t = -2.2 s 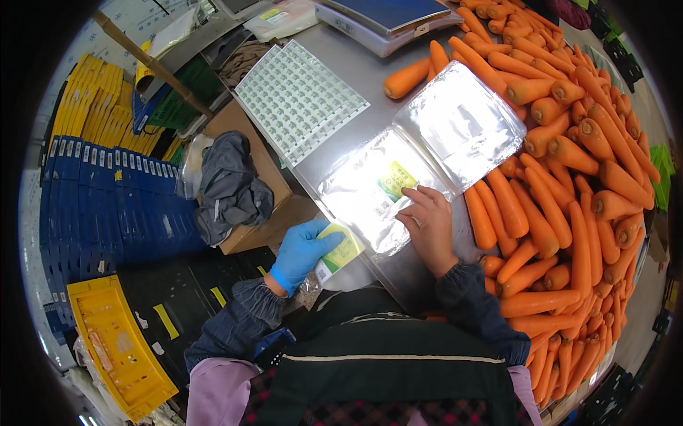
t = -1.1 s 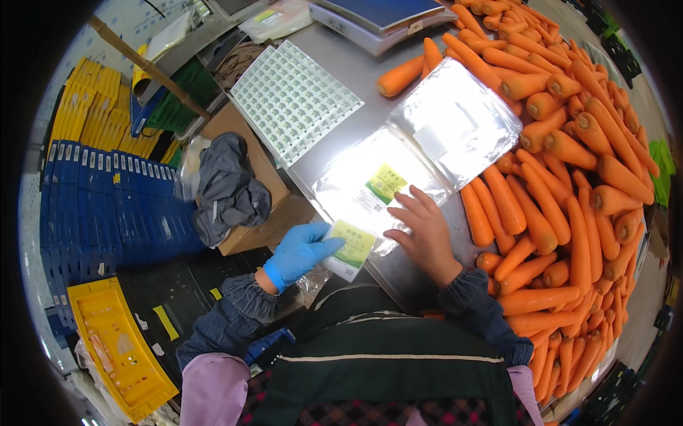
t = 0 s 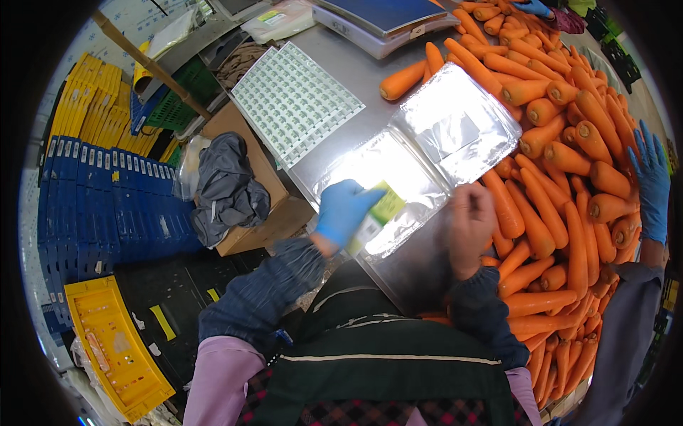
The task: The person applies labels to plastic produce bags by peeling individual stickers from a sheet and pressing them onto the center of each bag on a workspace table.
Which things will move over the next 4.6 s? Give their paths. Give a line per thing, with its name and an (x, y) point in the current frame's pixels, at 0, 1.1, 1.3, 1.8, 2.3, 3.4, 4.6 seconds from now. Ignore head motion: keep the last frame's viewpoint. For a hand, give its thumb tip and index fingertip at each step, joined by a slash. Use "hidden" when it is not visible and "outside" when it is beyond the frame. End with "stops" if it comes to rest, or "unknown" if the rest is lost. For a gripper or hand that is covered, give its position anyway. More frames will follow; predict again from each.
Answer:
stack of green and yellow labels: (379, 211) (350, 247) (385, 207) (346, 264) (345, 236) (333, 253) (322, 247)
clear plastic bag: (382, 194) (446, 147) (456, 128) (456, 128) hidden hidden hidden
clear plastic bag: hidden (379, 195) (379, 195) (379, 195) (449, 145) (458, 129) hidden
clear plastic bag: hidden hidden hidden hidden (379, 193) (383, 190) (456, 130)
left hand: (378, 196)/(366, 201) (354, 234)/(357, 228) (391, 192)/(371, 202) (344, 261)/(344, 248) (347, 225)/(348, 220) (333, 238)/(340, 232) (322, 236)/(324, 228)
right hand: (458, 196)/(457, 190) (470, 186)/(463, 185) (445, 198)/(442, 193) (389, 234)/(388, 216) (462, 187)/(461, 187) (407, 209)/(408, 208) (399, 213)/(399, 206)

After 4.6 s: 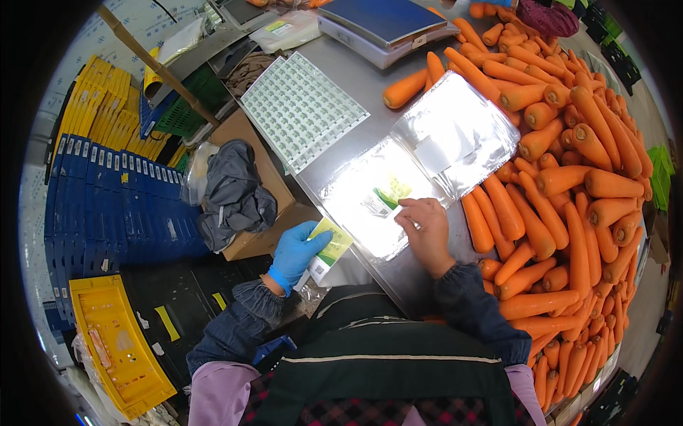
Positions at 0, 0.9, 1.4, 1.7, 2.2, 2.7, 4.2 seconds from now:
stack of green and yellow labels: (328, 249) (350, 250) (343, 241) (356, 250) (352, 260) (381, 206) (342, 257)
clear plastic bag: hidden (384, 196) (386, 195) (387, 194) (451, 138) (453, 135) hidden
left hand: (329, 239)/(330, 231) (355, 247)/(349, 239) (343, 228)/(346, 219) (353, 241)/(358, 235) (358, 240)/(360, 243) (387, 186)/(370, 195) (352, 250)/(344, 246)
right hand: (403, 217)/(403, 210) (388, 233)/(386, 210) (408, 214)/(408, 216) (410, 210)/(412, 212) (465, 186)/(460, 194) (387, 228)/(387, 202) (389, 230)/(385, 209)

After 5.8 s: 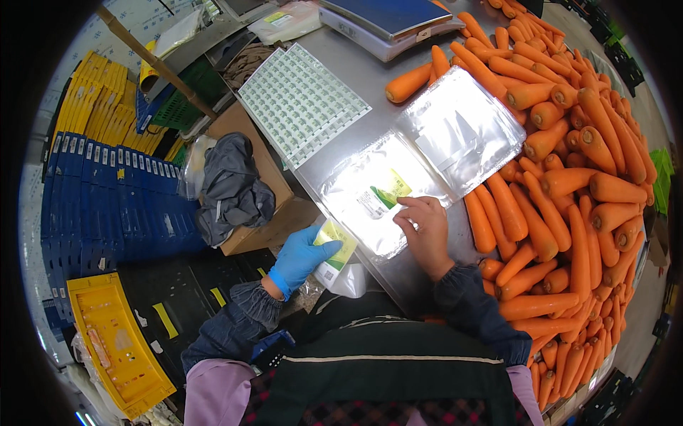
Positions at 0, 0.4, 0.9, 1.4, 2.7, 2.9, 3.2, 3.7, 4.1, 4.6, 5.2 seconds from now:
stack of green and yellow labels: (334, 251) (352, 240) (391, 204) (339, 255) (375, 227) (393, 197) (352, 234) (344, 243) (393, 196) (341, 250) (361, 236)
clear plastic bag: (384, 194) (460, 131) (460, 131) (460, 131) hidden hidden hidden hidden hidden hidden hidden
clear plastic bag: hidden hidden hidden hidden (385, 194) (385, 194) (385, 194) (389, 190) (461, 130) (461, 130) hidden
clear plastic bag: hidden hidden hidden hidden hidden hidden hidden hidden (382, 194) (382, 194) (458, 131)
left hand: (336, 247)/(337, 238) (354, 237)/(359, 222) (399, 183)/(382, 196) (345, 252)/(337, 246) (381, 208)/(363, 214) (399, 174)/(380, 185) (357, 232)/(345, 226) (341, 234)/(344, 223) (392, 184)/(379, 192) (342, 248)/(343, 236) (371, 212)/(364, 216)
right hand: (401, 219)/(402, 214) (488, 192)/(485, 191) (424, 206)/(423, 201) (390, 231)/(389, 210) (474, 197)/(470, 196) (404, 212)/(407, 191) (390, 227)/(389, 203) (419, 204)/(420, 204) (423, 210)/(428, 196) (397, 234)/(395, 218) (468, 198)/(470, 191)

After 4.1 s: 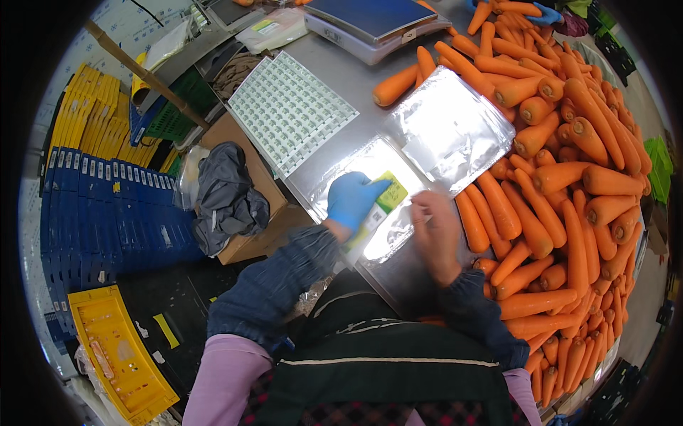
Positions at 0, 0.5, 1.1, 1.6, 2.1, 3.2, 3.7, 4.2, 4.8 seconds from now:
stack of green and yellow labels: (385, 199) (335, 256) (354, 241) (346, 236) (331, 254) (371, 222) (353, 240) (329, 245) (377, 202)
clear plastic bag: (374, 198) (374, 198) (447, 131) (449, 132) (449, 132) hidden hidden hidden hidden
clear plastic bag: hidden hidden (373, 199) (373, 199) (380, 198) (449, 132) (449, 132) (449, 132) hidden
clear plastic bag: hidden hidden hidden hidden hidden (374, 199) (374, 199) (375, 199) (448, 131)
left hand: (384, 188)/(371, 196) (336, 253)/(336, 241) (363, 216)/(356, 221) (359, 225)/(349, 226) (329, 241)/(335, 228) (377, 198)/(363, 210) (360, 228)/(348, 226) (324, 240)/(328, 229) (384, 184)/(366, 192)
right hand: (415, 212)/(419, 198) (390, 238)/(388, 222) (459, 199)/(461, 192) (381, 231)/(381, 208) (402, 216)/(403, 215) (415, 214)/(417, 210) (381, 231)/(381, 207) (400, 218)/(403, 217) (395, 216)/(395, 199)

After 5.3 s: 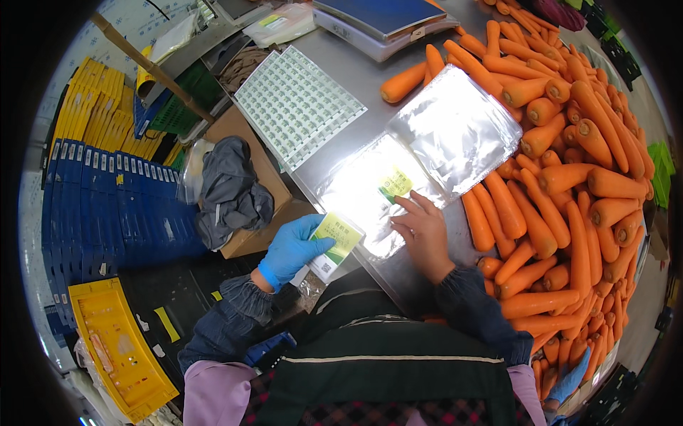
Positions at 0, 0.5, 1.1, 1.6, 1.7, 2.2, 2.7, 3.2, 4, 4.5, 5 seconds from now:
stack of green and yellow labels: (334, 244) (360, 231) (345, 259) (340, 239) (347, 240) (384, 200) (336, 248) (336, 242) (374, 219) (355, 234) (335, 245)
clear plastic bag: (381, 195) (454, 130) (456, 130) (456, 130) hidden hidden hidden hidden hidden hidden hidden
clear plastic bag: hidden (379, 196) (379, 196) (384, 194) (446, 145) (455, 132) (455, 132) (455, 132) hidden hidden hidden
clear plastic bag: hidden hidden hidden hidden (379, 196) (379, 196) (379, 196) (381, 196) (455, 132) stops
left hand: (333, 242)/(335, 229) (362, 214)/(361, 212) (349, 252)/(342, 241) (337, 232)/(342, 218) (344, 229)/(351, 216) (390, 181)/(370, 191) (335, 252)/(338, 240) (334, 232)/(338, 222) (378, 205)/(365, 212) (361, 230)/(350, 230) (335, 238)/(338, 227)
right hand: (396, 226)/(396, 214) (477, 193)/(474, 191) (387, 232)/(387, 211) (413, 208)/(414, 210) (444, 192)/(441, 194) (393, 218)/(392, 197) (394, 232)/(392, 216) (399, 224)/(401, 217) (476, 193)/(469, 190) (386, 227)/(386, 203) (404, 217)/(405, 214)

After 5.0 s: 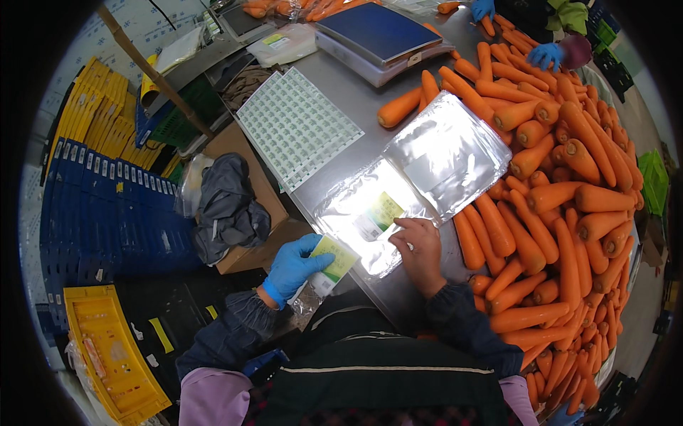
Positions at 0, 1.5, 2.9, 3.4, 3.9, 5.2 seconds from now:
stack of green and yellow labels: (331, 264) (336, 267) (336, 276) (341, 264) (375, 220) (373, 241)
clear plastic bag: (375, 216) (446, 156) hidden hidden hidden hidden
clear plastic bag: hidden (375, 217) (446, 155) hidden hidden hidden
clear plastic bag: hidden hidden (374, 218) (443, 166) (446, 154) hidden
left hand: (330, 258)/(333, 247) (335, 255)/(338, 243) (336, 273)/(335, 266) (343, 252)/(348, 240) (378, 210)/(363, 214) (377, 226)/(358, 234)
right hand: (397, 238)/(398, 234) (393, 242)/(395, 239) (386, 252)/(385, 239) (455, 212)/(452, 213) (380, 246)/(382, 220) (450, 222)/(449, 215)

